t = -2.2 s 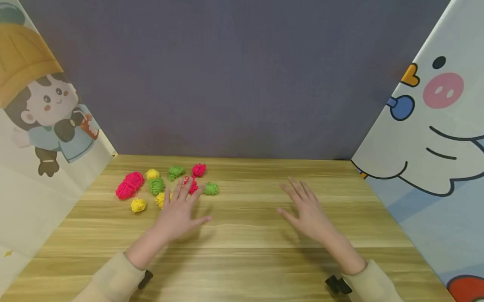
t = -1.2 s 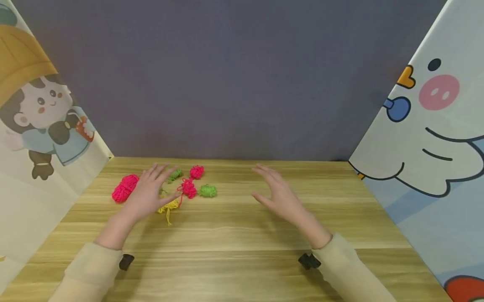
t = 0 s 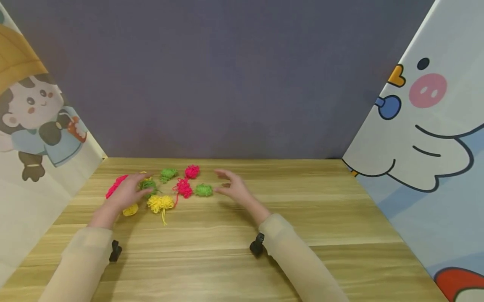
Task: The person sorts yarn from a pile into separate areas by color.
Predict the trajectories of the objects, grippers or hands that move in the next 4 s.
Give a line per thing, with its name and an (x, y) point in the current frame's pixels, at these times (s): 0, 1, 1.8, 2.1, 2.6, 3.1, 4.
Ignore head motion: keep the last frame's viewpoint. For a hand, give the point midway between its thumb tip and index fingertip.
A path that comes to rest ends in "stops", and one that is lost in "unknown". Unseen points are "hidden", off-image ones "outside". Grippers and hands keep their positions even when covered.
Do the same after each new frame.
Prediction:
green yarn ball: (203, 190) (201, 190) (202, 188) (206, 185) (219, 176) (238, 171) (274, 170)
right hand: (215, 181) (203, 186) (201, 189) (204, 186) (218, 177) (238, 171) (275, 170)

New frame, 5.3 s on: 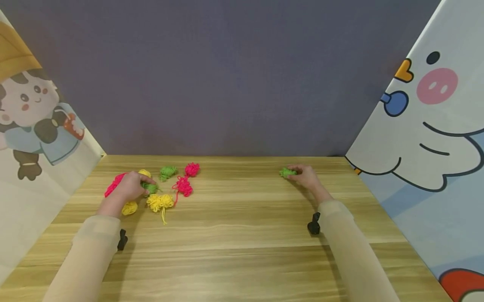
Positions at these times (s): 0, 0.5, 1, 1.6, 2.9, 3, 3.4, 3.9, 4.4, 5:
green yarn ball: (150, 188) (150, 188) (150, 187) (150, 187) (159, 173) (163, 171) (180, 168) (203, 163) (225, 164) (241, 164)
left hand: (151, 190) (152, 190) (153, 190) (152, 189) (162, 173) (165, 172) (183, 168) (208, 165) (230, 165) (246, 165)

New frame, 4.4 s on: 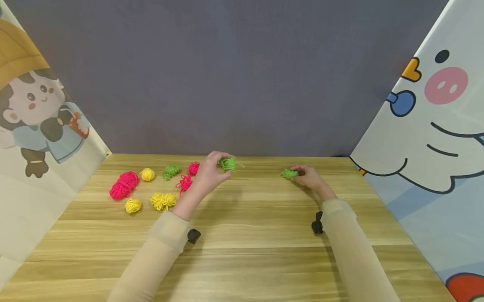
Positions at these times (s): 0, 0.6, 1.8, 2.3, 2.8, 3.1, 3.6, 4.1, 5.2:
green yarn ball: (228, 164) (244, 163) (261, 165) (267, 165) (269, 169) (272, 173) (275, 176) stops
left hand: (233, 165) (249, 164) (265, 165) (272, 165) (273, 169) (273, 172) (272, 173) (272, 170) (258, 152)

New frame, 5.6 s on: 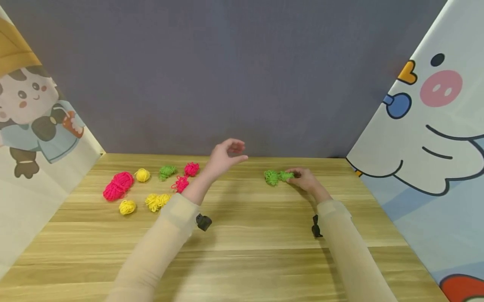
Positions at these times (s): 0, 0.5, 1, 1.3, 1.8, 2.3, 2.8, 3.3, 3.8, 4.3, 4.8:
left hand: (247, 150) (230, 147) (208, 152) (196, 151) (175, 153) (169, 157) (167, 163) (168, 168) (168, 171) stops

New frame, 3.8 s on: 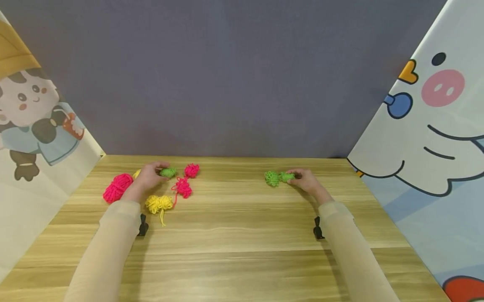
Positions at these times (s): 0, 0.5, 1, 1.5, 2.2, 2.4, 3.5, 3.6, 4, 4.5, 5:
green yarn ball: (169, 173) (169, 175) (169, 175) (168, 170) (170, 162) (172, 159) (190, 156) (192, 156) (206, 158) (224, 165) (241, 171)
left hand: (168, 173) (170, 175) (170, 176) (169, 171) (172, 162) (173, 161) (192, 157) (195, 157) (209, 160) (228, 166) (245, 172)

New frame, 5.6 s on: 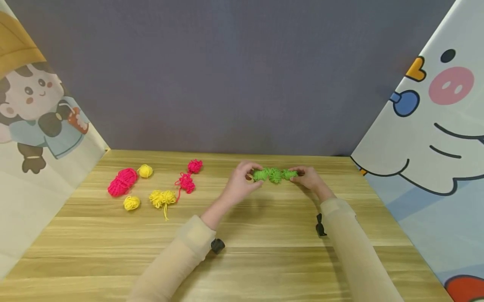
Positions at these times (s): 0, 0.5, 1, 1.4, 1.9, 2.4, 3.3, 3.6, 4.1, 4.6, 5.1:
green yarn ball: (262, 174) (271, 176) (279, 177) (280, 183) stops
left hand: (265, 177) (273, 176) (281, 180) (283, 185) (283, 186) (282, 186) (280, 177) (279, 174) (272, 169) (251, 168) (222, 170)

